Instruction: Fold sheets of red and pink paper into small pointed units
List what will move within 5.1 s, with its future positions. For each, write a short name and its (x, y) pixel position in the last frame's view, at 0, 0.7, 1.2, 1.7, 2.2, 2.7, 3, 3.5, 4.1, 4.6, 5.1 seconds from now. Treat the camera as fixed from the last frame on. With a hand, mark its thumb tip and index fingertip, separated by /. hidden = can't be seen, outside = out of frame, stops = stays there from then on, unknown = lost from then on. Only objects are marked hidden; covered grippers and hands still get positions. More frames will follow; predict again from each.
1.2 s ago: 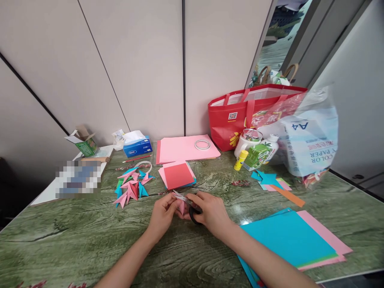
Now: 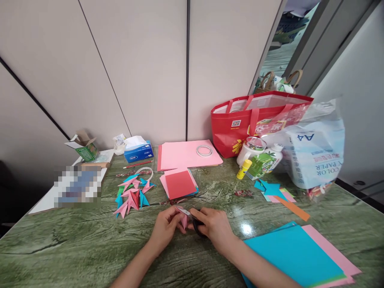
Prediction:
black-handled scissors: (193, 219) (214, 202) (217, 201) (221, 200) stops
small pointed pink paper unit: (184, 222) (184, 210) (152, 190) (147, 187) (146, 194) stops
red paper square: (180, 184) (180, 184) (180, 184) (181, 184) (197, 176) (198, 175) (189, 173) (178, 193) (175, 184) stops
pink paper square: hidden hidden hidden hidden (176, 182) (173, 183) (166, 181) (173, 180) (228, 176) (183, 205) (183, 202)
left hand: (187, 214)/(187, 221) (186, 213)/(185, 203) (158, 195)/(151, 195) (149, 190)/(145, 182) (172, 203)/(176, 201) (165, 200)/(167, 193) (157, 198)/(160, 193) (160, 204)/(166, 200) (170, 204)/(177, 200) (178, 207)/(173, 188) (174, 203)/(176, 201)
right hand: (197, 222)/(189, 214) (220, 211)/(214, 196) (210, 197)/(204, 191) (203, 203)/(189, 193) (208, 193)/(202, 180) (208, 193)/(202, 181) (203, 193)/(196, 180) (191, 203)/(180, 199) (235, 195)/(229, 186) (203, 208)/(196, 207) (193, 206)/(192, 195)

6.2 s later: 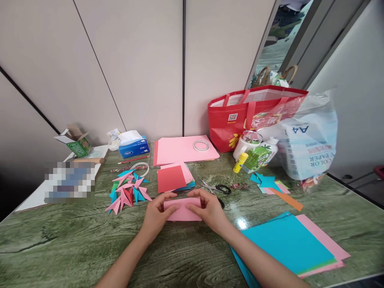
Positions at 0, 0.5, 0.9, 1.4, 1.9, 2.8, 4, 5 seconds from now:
pink paper square: (182, 210) (188, 214) (186, 210) (186, 222) (184, 223) (186, 225) (189, 226) (189, 224)
left hand: (178, 205)/(177, 197) (181, 207)/(180, 200) (179, 204)/(175, 193) (182, 206)/(180, 214) (180, 206)/(179, 207) (182, 206)/(181, 209) (185, 208)/(183, 214) (183, 207)/(182, 215)
right hand: (188, 205)/(188, 196) (188, 205)/(187, 205) (186, 206)/(187, 205) (186, 204)/(187, 206) (185, 205)/(186, 206) (186, 208)/(187, 199) (186, 209)/(188, 201) (186, 208)/(188, 204)

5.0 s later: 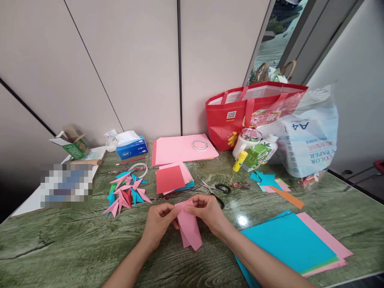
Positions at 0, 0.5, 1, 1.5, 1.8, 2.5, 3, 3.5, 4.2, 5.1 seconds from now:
pink paper square: (188, 226) (189, 226) (191, 227) (189, 219) (190, 228) (177, 209) (180, 211) (179, 209) stops
left hand: (182, 208)/(181, 217) (181, 208)/(182, 214) (179, 208)/(179, 218) (177, 206)/(177, 214) (183, 211)/(184, 211) (166, 197)/(164, 204) (171, 200)/(169, 206) (166, 200)/(167, 202) (169, 200)/(169, 204) (170, 200)/(169, 206)
right hand: (184, 209)/(187, 206) (185, 209)/(188, 205) (187, 201)/(191, 207) (186, 201)/(190, 209) (182, 215)/(187, 220) (196, 211)/(182, 197) (192, 207)/(184, 201) (187, 205)/(187, 193) (188, 203)/(187, 197) (190, 201)/(188, 199)

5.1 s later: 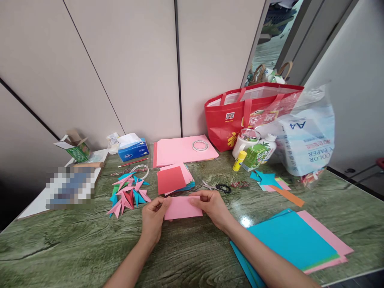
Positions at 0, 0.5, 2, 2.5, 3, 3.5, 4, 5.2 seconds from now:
pink paper square: (183, 207) (183, 208) (184, 209) (183, 202) (179, 197) (176, 200) (177, 202) (183, 205)
left hand: (171, 200)/(170, 206) (173, 200)/(171, 208) (173, 201)/(176, 197) (165, 199)/(169, 200) (168, 198)/(169, 184) (176, 200)/(180, 199) (178, 202)/(181, 205) (180, 205)/(185, 204)
right hand: (191, 200)/(189, 199) (188, 204)/(190, 200) (191, 199)/(197, 205) (190, 207)/(190, 203) (190, 202)/(190, 192) (189, 202)/(188, 195) (184, 211)/(183, 198) (187, 201)/(190, 207)

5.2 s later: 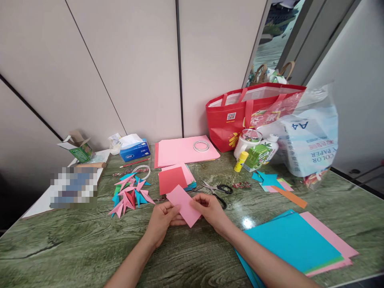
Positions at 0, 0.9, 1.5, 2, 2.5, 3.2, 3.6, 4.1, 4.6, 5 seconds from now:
pink paper square: (184, 206) (180, 204) (182, 202) (186, 211) (188, 207) (181, 219) (182, 219) (182, 220) (183, 221) (186, 227)
left hand: (182, 205)/(186, 204) (185, 208)/(184, 197) (180, 204)/(182, 195) (179, 206)/(182, 200) (178, 211)/(184, 199) (183, 206)/(185, 206) (185, 211)/(186, 206) (186, 213)/(185, 209) (188, 216)/(184, 214) (191, 220)/(188, 220)
right hand: (189, 201)/(191, 207) (183, 222)/(183, 197) (190, 201)/(185, 193) (193, 200)/(193, 197) (195, 197)/(196, 188) (189, 207)/(188, 199) (191, 204)/(188, 198) (189, 205)/(187, 199) (189, 207)/(186, 199) (187, 209)/(189, 213)

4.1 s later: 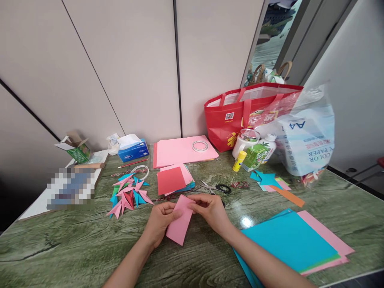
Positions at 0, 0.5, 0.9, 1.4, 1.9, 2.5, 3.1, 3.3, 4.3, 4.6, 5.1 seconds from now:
pink paper square: (181, 220) (181, 221) (185, 228) (185, 235) (184, 231) (187, 218) (187, 211) (189, 209) (189, 202) (186, 199) (187, 205)
left hand: (184, 213)/(183, 209) (186, 216)/(183, 214) (190, 220)/(186, 221) (192, 225)/(186, 227) (191, 221)/(187, 223) (185, 212)/(190, 213) (182, 207)/(184, 212) (182, 206)/(184, 201) (188, 222)/(186, 196) (185, 215)/(185, 194) (181, 207)/(182, 193)
right hand: (188, 205)/(186, 200) (187, 208)/(184, 199) (185, 210)/(187, 213) (184, 217)/(186, 217) (183, 213)/(188, 216) (187, 203)/(193, 208) (192, 197)/(195, 203) (192, 195)/(194, 201) (189, 205)/(192, 178) stops

